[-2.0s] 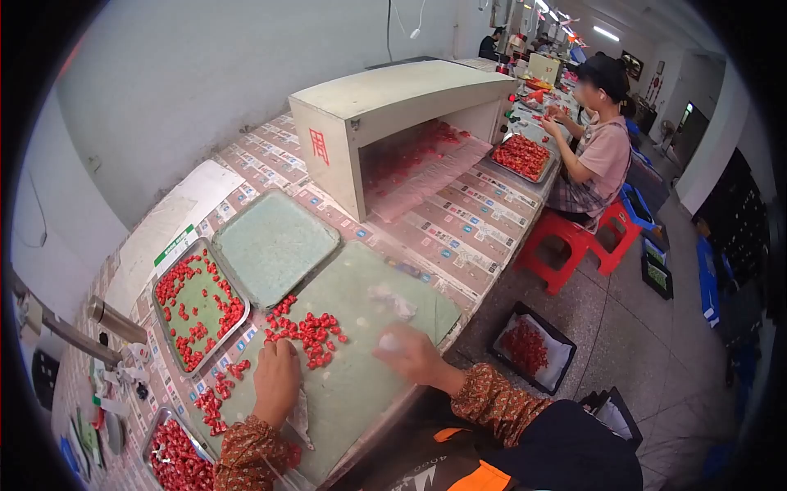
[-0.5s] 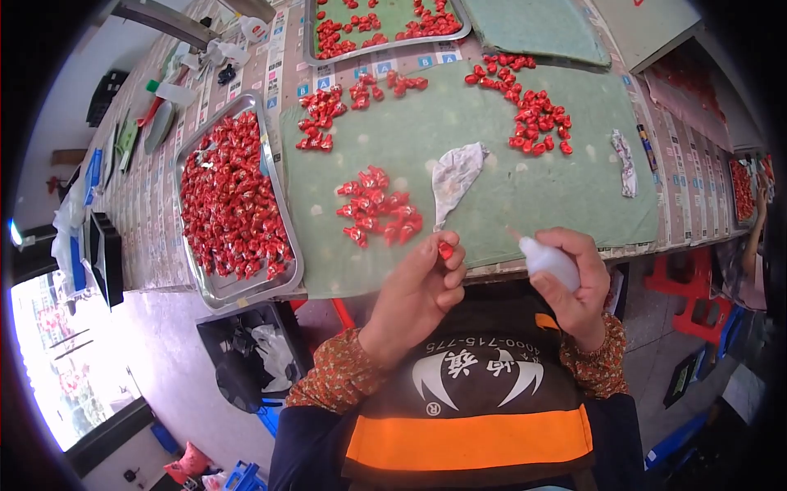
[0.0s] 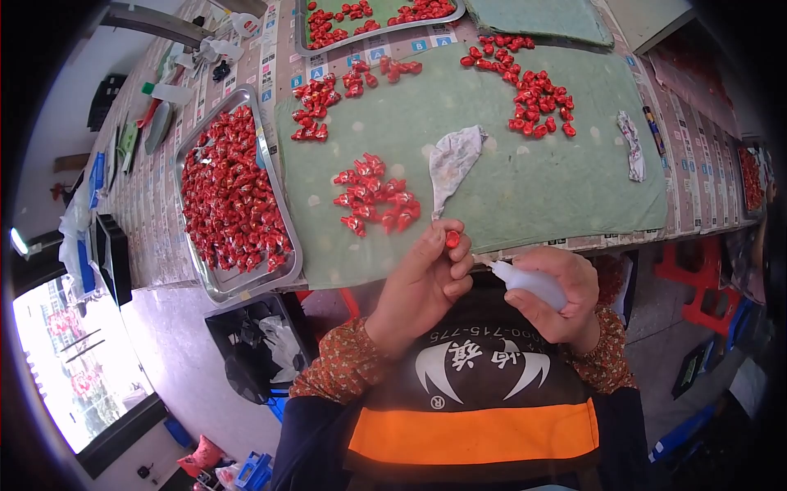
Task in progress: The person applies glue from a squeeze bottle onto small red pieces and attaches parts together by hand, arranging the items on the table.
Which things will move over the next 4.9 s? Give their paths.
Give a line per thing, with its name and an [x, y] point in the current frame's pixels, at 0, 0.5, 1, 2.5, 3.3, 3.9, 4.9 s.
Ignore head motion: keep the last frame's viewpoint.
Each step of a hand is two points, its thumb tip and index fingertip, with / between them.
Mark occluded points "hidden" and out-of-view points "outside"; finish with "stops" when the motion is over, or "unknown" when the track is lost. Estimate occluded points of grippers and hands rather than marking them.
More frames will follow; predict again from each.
white squeeze glue bottle: [534, 285] [528, 285] [524, 286] [523, 283] [527, 285] [526, 263] [527, 210]
left hand: [433, 232]/[454, 231] [436, 236]/[453, 231] [438, 238]/[454, 235] [437, 241]/[455, 239] [436, 245]/[443, 235] [427, 248]/[428, 231] [423, 237]/[442, 226]
right hand: [511, 295]/[524, 264] [505, 291]/[516, 264] [500, 293]/[509, 265] [502, 287]/[512, 263] [505, 292]/[519, 265] [509, 274]/[520, 246] [519, 221]/[532, 194]

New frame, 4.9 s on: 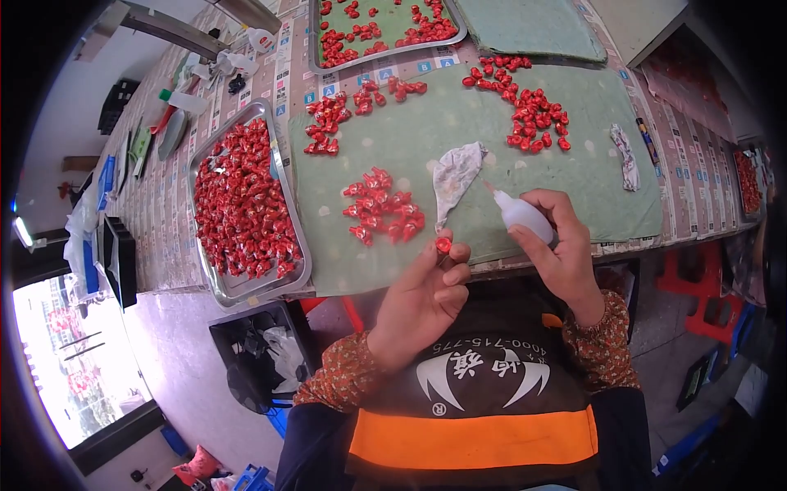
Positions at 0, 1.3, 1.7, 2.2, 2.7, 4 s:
white squeeze glue bottle: [524, 217] [513, 202] stops
red and gold hollow figurine body: [444, 245] [445, 244] [453, 245] [462, 253] [471, 258] [475, 272]
small red figurine head: [536, 147] [536, 138] [546, 138] [489, 247] [476, 259] [483, 273]
left hand: [427, 244]/[445, 234] [424, 240]/[448, 235] [434, 243]/[453, 238] [445, 247]/[466, 252] [455, 253]/[473, 248] [465, 272]/[474, 263]
right hand: [517, 228]/[528, 203] [539, 147]/[544, 140] [552, 148]/[556, 142] [503, 255]/[508, 246] [491, 268]/[495, 259] [491, 278]/[496, 264]

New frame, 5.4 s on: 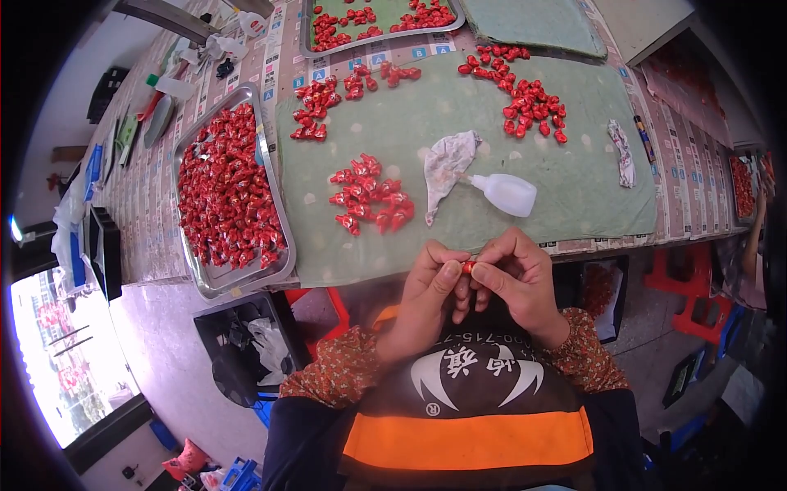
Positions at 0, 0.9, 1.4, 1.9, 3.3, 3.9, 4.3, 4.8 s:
red and gold hollow figurine body: [465, 266] [465, 261] [469, 261] [470, 260] [315, 133] hidden hidden hidden
small red figurine head: [473, 266] [474, 262] [476, 262] [477, 260] [321, 133] hidden hidden hidden
left hand: [450, 265]/[460, 262] [452, 256]/[456, 262] [458, 259]/[459, 267] [459, 257]/[461, 265] [314, 145]/[309, 139] [325, 140]/[318, 129] [333, 141]/[337, 125] [332, 144]/[331, 130]
right hand: [479, 271]/[490, 267] [483, 267]/[482, 258] [485, 265]/[484, 261] [486, 263]/[486, 261] [528, 236]/[529, 227] [543, 220]/[544, 208] [542, 220]/[543, 208] [539, 216]/[541, 201]

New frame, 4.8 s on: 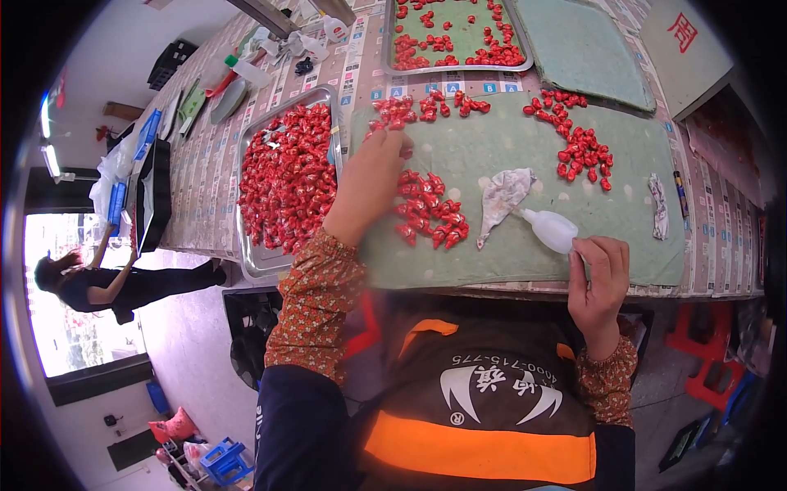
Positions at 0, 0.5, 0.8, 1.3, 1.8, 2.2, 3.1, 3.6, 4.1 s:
white squeeze glue bottle: [553, 230] [547, 225] [539, 222] [573, 242] [569, 301] [560, 318] [549, 319] stops
red and gold hollow figurine body: hidden [403, 147] [448, 185] [484, 246] [498, 258] [500, 264] [503, 271] stops
left hand: [404, 158]/[405, 145] [404, 155]/[408, 142] [436, 188]/[450, 178] [467, 230]/[484, 240] [475, 246]/[499, 256] [479, 251]/[498, 262] [486, 260]/[504, 267] [488, 260]/[507, 269] [487, 258]/[500, 268]
right hand: [578, 254]/[581, 240] [554, 247]/[555, 212] [548, 239]/[550, 202] [570, 254]/[576, 226] [561, 310]/[576, 275] [546, 322]/[563, 296] [536, 321]/[550, 298] stops

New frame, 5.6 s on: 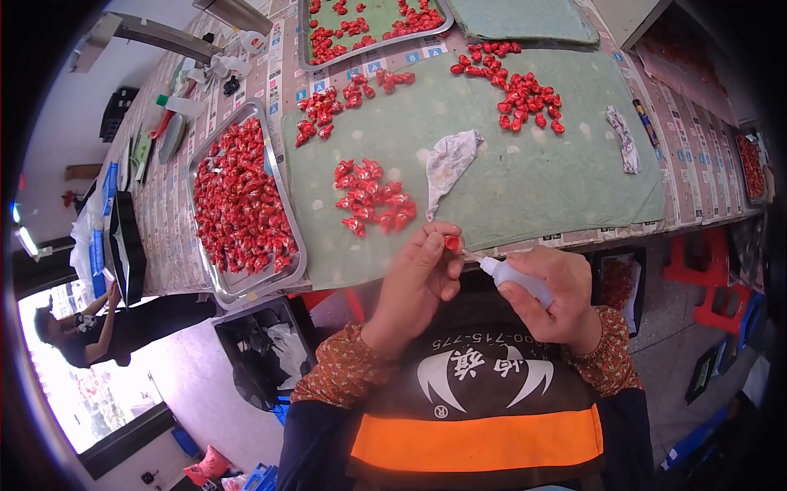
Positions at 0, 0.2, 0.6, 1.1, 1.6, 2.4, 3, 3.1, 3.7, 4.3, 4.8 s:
white squeeze glue bottle: [521, 282] [536, 233] [497, 193] [500, 186] stops
red and gold hollow figurine body: [451, 243] [441, 236] [423, 228] [430, 229] [437, 227] [454, 230] [459, 242] [459, 242] [464, 244] [468, 250] [472, 259]
small red figurine head: [515, 125] [515, 125] [515, 125] [511, 123] [505, 128] [459, 225] [461, 245] [464, 244] [469, 246] [474, 253] [478, 259]
left hand: [434, 235]/[451, 232] [421, 230]/[442, 227] [402, 223]/[426, 218] [408, 221]/[430, 220] [417, 221]/[438, 216] [432, 226]/[450, 225] [441, 231]/[449, 242] [442, 231]/[450, 242] [448, 235]/[455, 240] [452, 245]/[459, 245] [455, 256]/[464, 247]
right hand: [504, 288]/[516, 263] [519, 245]/[535, 216] [491, 196]/[495, 177] [529, 129]/[522, 119] [517, 139]/[518, 128] [484, 234]/[480, 226] [482, 254]/[477, 244] [482, 255]/[480, 243] [482, 256]/[485, 248] [479, 264]/[487, 251] [488, 262]/[496, 252]

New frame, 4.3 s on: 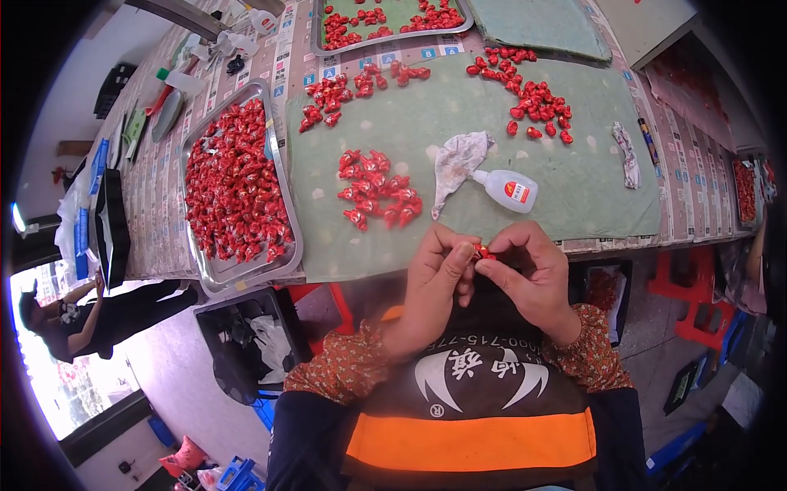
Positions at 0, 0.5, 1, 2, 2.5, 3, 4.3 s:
red and gold hollow figurine body: [477, 250] [480, 259] [482, 267] [485, 271] [486, 270] [489, 269] [488, 280]
small red figurine head: [486, 254] [489, 260] [489, 267] [492, 272] [493, 271] [498, 269] [498, 277]
left hand: [461, 244]/[467, 245] [464, 256]/[473, 247] [470, 269]/[475, 260] [474, 271]/[478, 264] [476, 270]/[481, 264] [479, 271]/[483, 258] [479, 285]/[485, 271]
right hand: [486, 265]/[496, 253] [497, 263]/[504, 255] [496, 273]/[506, 266] [498, 274]/[508, 271] [499, 274]/[508, 270] [501, 280]/[513, 261] [497, 291]/[512, 282]

